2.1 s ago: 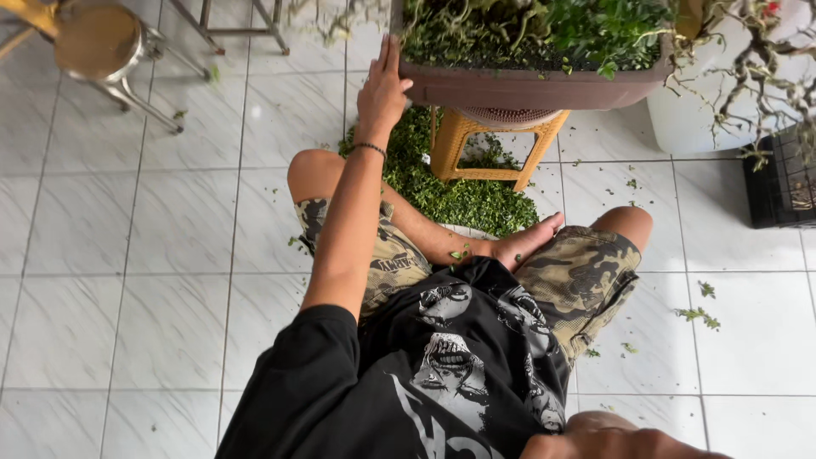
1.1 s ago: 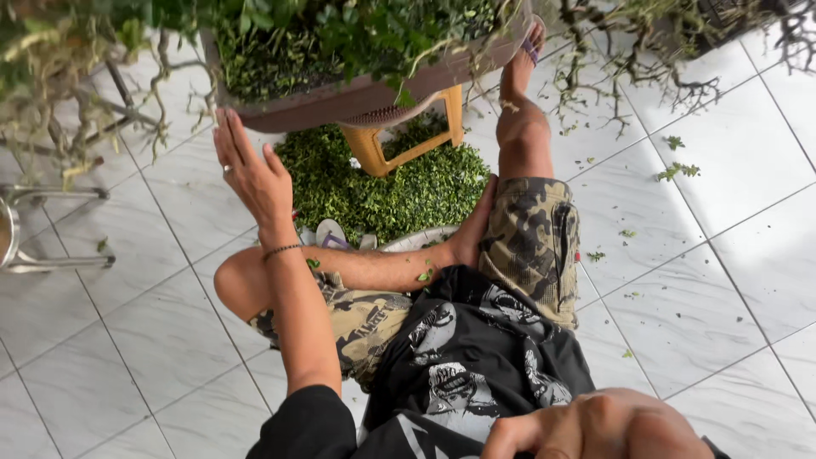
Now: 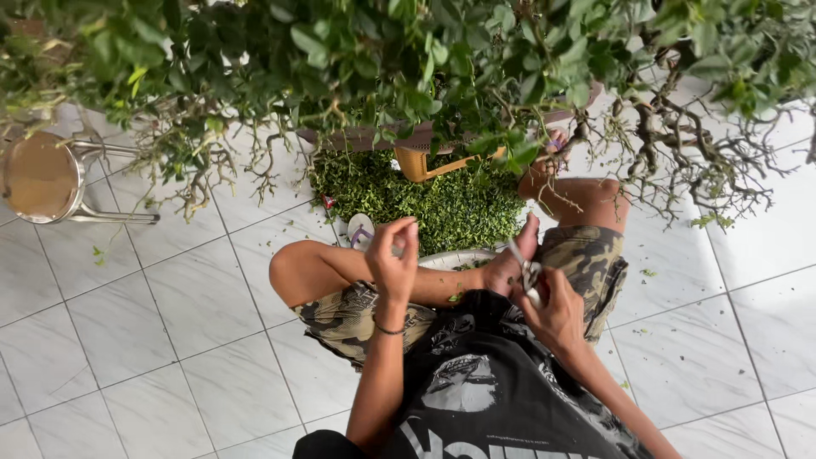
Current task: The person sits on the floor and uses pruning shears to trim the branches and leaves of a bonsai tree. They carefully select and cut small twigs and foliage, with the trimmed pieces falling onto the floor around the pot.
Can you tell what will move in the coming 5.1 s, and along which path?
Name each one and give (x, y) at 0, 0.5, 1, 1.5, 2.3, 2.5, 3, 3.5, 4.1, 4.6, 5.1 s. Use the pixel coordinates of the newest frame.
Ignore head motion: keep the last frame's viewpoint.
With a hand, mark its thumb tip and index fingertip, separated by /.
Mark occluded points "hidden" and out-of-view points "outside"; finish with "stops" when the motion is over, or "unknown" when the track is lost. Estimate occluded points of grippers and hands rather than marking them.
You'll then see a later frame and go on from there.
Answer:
red and white pruning shears: (529, 277) (518, 241) (522, 246) (535, 240) (531, 248) (536, 249) (532, 258) (514, 256) (509, 256) (510, 246) (516, 248)
left hand: (415, 227)/(414, 220) (502, 215)/(500, 195) (505, 221)/(505, 208) (493, 217)/(496, 203) (490, 220)/(490, 209) (489, 221)/(490, 212) (494, 216)/(487, 192) (511, 207)/(504, 195) (488, 195)/(479, 179) (494, 190)/(476, 169) (495, 196)/(483, 174)
right hand: (516, 291)/(538, 276) (497, 235)/(531, 232) (502, 235)/(530, 238) (504, 239)/(526, 250) (512, 243)/(527, 236) (516, 247)/(526, 240) (513, 270)/(519, 252) (498, 249)/(504, 235) (495, 253)/(477, 255) (513, 247)/(493, 284) (504, 258)/(501, 280)

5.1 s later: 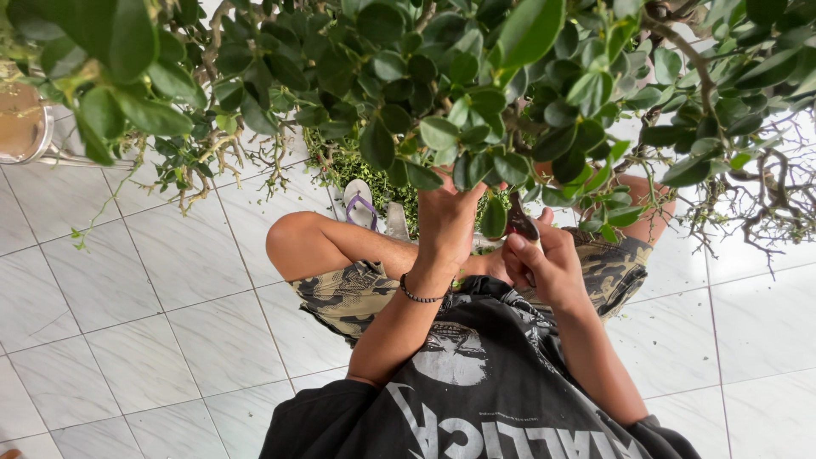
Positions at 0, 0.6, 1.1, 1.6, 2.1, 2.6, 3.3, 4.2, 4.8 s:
red and white pruning shears: (523, 227) (542, 224) (544, 221) (550, 232) (564, 233) (572, 231) (538, 230) (538, 223) (525, 227)
left hand: (504, 172)/(490, 148) (511, 162)/(491, 145) (510, 172)/(493, 155) (517, 172)/(512, 163) (515, 165)/(511, 159) (511, 172)/(512, 172) (496, 162)/(492, 155) (489, 162)/(486, 149) (479, 163)/(474, 149)
right hand: (511, 238)/(506, 260) (518, 227)/(521, 212) (528, 226)/(529, 215) (531, 234)/(539, 222) (550, 234)/(574, 206) (559, 242)/(588, 223) (513, 248)/(510, 224) (525, 239)/(509, 238) (537, 229)/(482, 261)

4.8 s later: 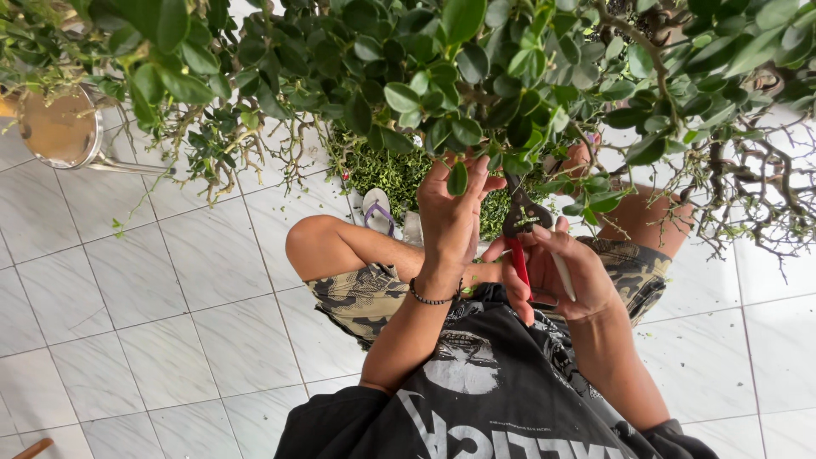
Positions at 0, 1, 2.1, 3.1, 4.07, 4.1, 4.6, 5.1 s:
red and white pruning shears: (529, 227) (532, 238) (538, 221) (523, 226) (520, 238) (520, 238) (515, 238) (519, 231)
left hand: (486, 165)/(481, 151) (481, 165)/(479, 151) (490, 167)/(486, 154) (482, 168)/(482, 159) (478, 174)/(479, 169) (477, 174)/(479, 169) (468, 172)/(473, 169) (475, 164)/(475, 153)
right hand: (541, 229)/(488, 260) (528, 248)/(503, 268) (521, 238)/(515, 237) (512, 244)/(499, 247) (509, 252)/(510, 280) (510, 252)/(511, 280) (501, 250)/(515, 287) (502, 241)/(502, 268)

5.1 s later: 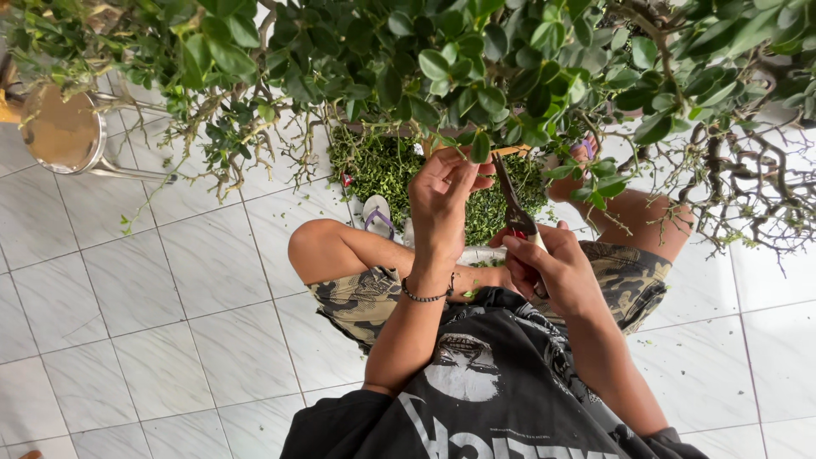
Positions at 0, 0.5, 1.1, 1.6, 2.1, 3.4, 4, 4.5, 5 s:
red and white pruning shears: (522, 227) (510, 216) (521, 219) (517, 197) (519, 198) (509, 189) (511, 212) (505, 207) (506, 203)
left hand: (479, 161)/(479, 150) (473, 156)/(475, 153) (482, 129)/(480, 120) (485, 128)/(480, 115) (491, 125)/(481, 114) (457, 127)/(453, 113) (451, 121)/(438, 111) (479, 113)/(464, 109) (471, 118)/(465, 115)
right hand: (506, 237)/(506, 263) (492, 229)/(497, 253) (505, 232)/(505, 254) (494, 205)/(492, 205) (497, 205)/(495, 204) (489, 199)/(489, 205) (493, 227)/(492, 222) (519, 206)/(471, 239) (521, 197)/(473, 231)

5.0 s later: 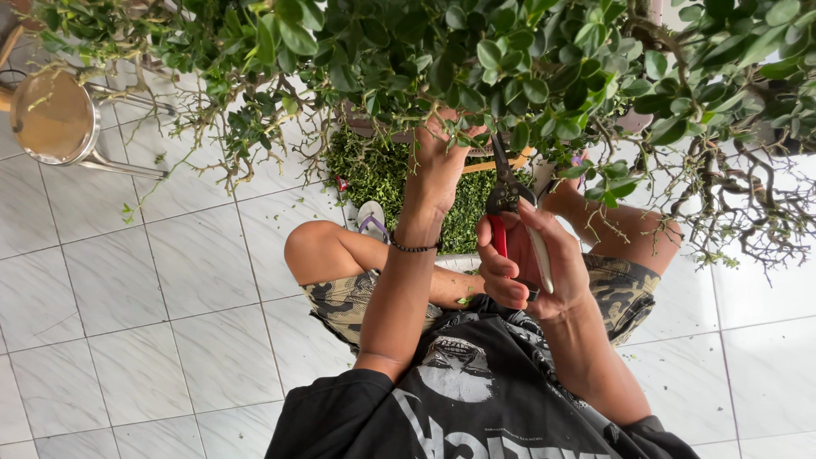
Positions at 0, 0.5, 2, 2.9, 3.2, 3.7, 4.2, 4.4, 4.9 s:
red and white pruning shears: (511, 208) (512, 205) (519, 209) (517, 221) (515, 278) (519, 299) (566, 317) (594, 318) (615, 317)
left hand: (478, 127)/(471, 125) (484, 125)/(483, 119) (488, 127)/(484, 111) (468, 123)/(463, 105) (469, 144)/(463, 134) (399, 200)/(402, 189) (500, 252)/(490, 233) (550, 255)/(543, 233) (587, 272)/(602, 263)
right hand: (526, 204)/(479, 234) (528, 202)/(482, 236) (538, 203)/(497, 245) (533, 215)/(495, 256) (512, 280)/(502, 307) (516, 318)/(530, 293) (554, 321)/(574, 296) (580, 315)/(597, 303) (596, 319)/(599, 305)

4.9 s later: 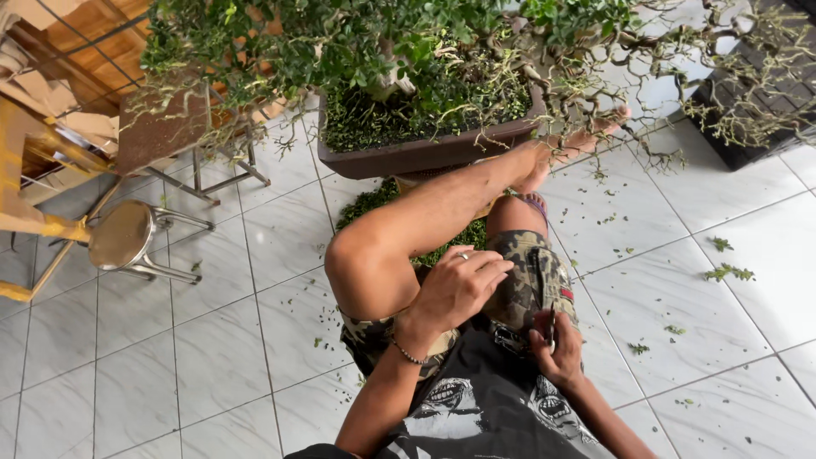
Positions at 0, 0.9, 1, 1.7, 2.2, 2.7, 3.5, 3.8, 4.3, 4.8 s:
red and white pruning shears: (552, 329) (519, 379) (521, 389) (534, 354) (611, 282) (621, 262) (628, 270) (626, 267) (633, 269) (646, 268)
left hand: (500, 274)/(512, 264) (506, 253)/(510, 217) (523, 221)/(531, 222) (528, 210)/(548, 222) (572, 287)/(608, 245) (608, 236)/(657, 205) (633, 243)/(677, 215) (637, 243)/(683, 208) (639, 242)/(682, 211) (653, 237)/(693, 205)
right hand: (534, 333)/(538, 320) (504, 384)/(502, 359) (507, 388)/(506, 363) (523, 367)/(524, 356) (618, 300)/(573, 324) (634, 270)/(589, 303) (652, 274)/(580, 301) (656, 273)/(585, 307) (661, 270)/(599, 314) (677, 260)/(630, 319)

